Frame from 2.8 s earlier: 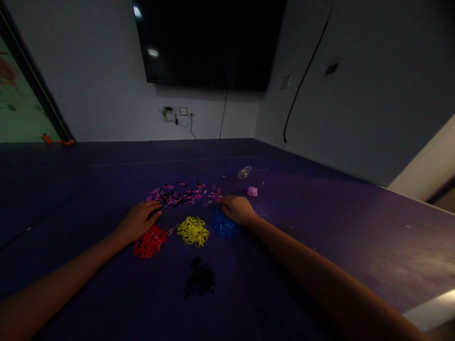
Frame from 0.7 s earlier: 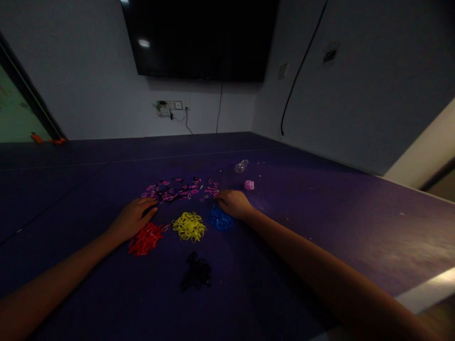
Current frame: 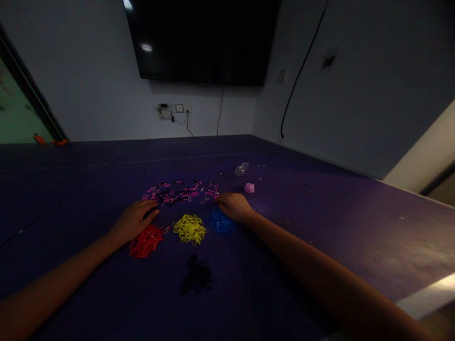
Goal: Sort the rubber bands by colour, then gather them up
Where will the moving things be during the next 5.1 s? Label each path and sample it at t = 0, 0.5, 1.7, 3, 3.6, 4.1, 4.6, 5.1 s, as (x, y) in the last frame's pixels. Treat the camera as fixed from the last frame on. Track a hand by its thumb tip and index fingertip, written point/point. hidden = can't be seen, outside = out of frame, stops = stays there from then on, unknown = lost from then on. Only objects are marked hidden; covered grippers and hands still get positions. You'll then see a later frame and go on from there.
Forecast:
left hand: (160, 211)/(161, 207) (159, 211)/(162, 207) (159, 210)/(161, 207) (162, 212)/(171, 207) (162, 213)/(171, 209) (159, 209)/(171, 208) (158, 206)/(168, 206) (154, 205)/(157, 207)

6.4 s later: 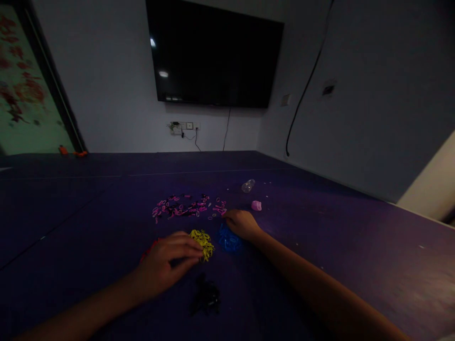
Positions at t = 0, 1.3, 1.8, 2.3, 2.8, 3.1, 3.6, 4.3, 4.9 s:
black rubber band: hidden hidden hidden hidden (187, 212) (190, 212) (189, 210) (204, 285) hidden
black rubber band: hidden hidden hidden hidden hidden hidden (157, 216) (156, 215) (163, 205)
left hand: (199, 260)/(206, 261) (158, 221)/(168, 222) (158, 221)/(168, 223) (157, 222)/(168, 221) (157, 222)/(167, 221) (156, 221)/(166, 221) (156, 219)/(163, 217) (154, 217)/(162, 215) (160, 210)/(166, 205)
right hand: (228, 221)/(221, 219) (211, 212)/(209, 217) (189, 218)/(187, 222) unknown

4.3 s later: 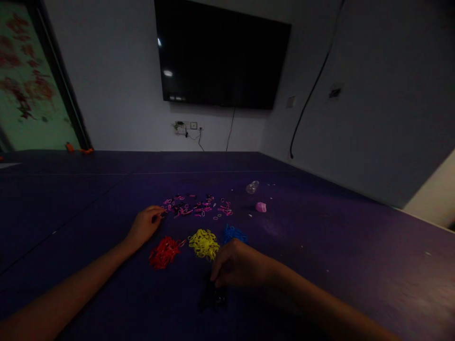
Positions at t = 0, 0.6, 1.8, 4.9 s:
black rubber band: (163, 214) (171, 205) (218, 282) hidden
left hand: (161, 216)/(168, 214) (169, 209)/(174, 204) (212, 288)/(226, 280) (168, 218)/(171, 218)
right hand: (217, 288)/(210, 288) (216, 248)/(221, 260) (216, 256)/(221, 265) (181, 218)/(171, 217)

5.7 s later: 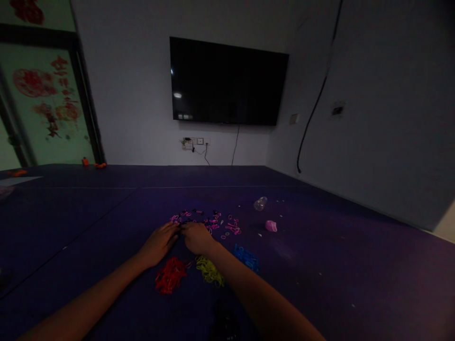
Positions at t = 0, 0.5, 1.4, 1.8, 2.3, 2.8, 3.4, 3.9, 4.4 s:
small bunch of black rubber bands: (182, 230) (189, 223) (194, 218) (193, 223) (196, 223) (200, 223) hidden hidden hidden
left hand: (177, 237)/(182, 230) (177, 237)/(183, 233) (177, 239)/(186, 236) (177, 239)/(186, 235) (178, 240)/(189, 232) (180, 242)/(188, 232) (180, 243)/(188, 238) (178, 239)/(189, 232) (176, 237)/(187, 231)
right hand: (186, 238)/(180, 236) (192, 228)/(183, 229) (194, 211)/(196, 214) (190, 219)/(194, 218) unknown

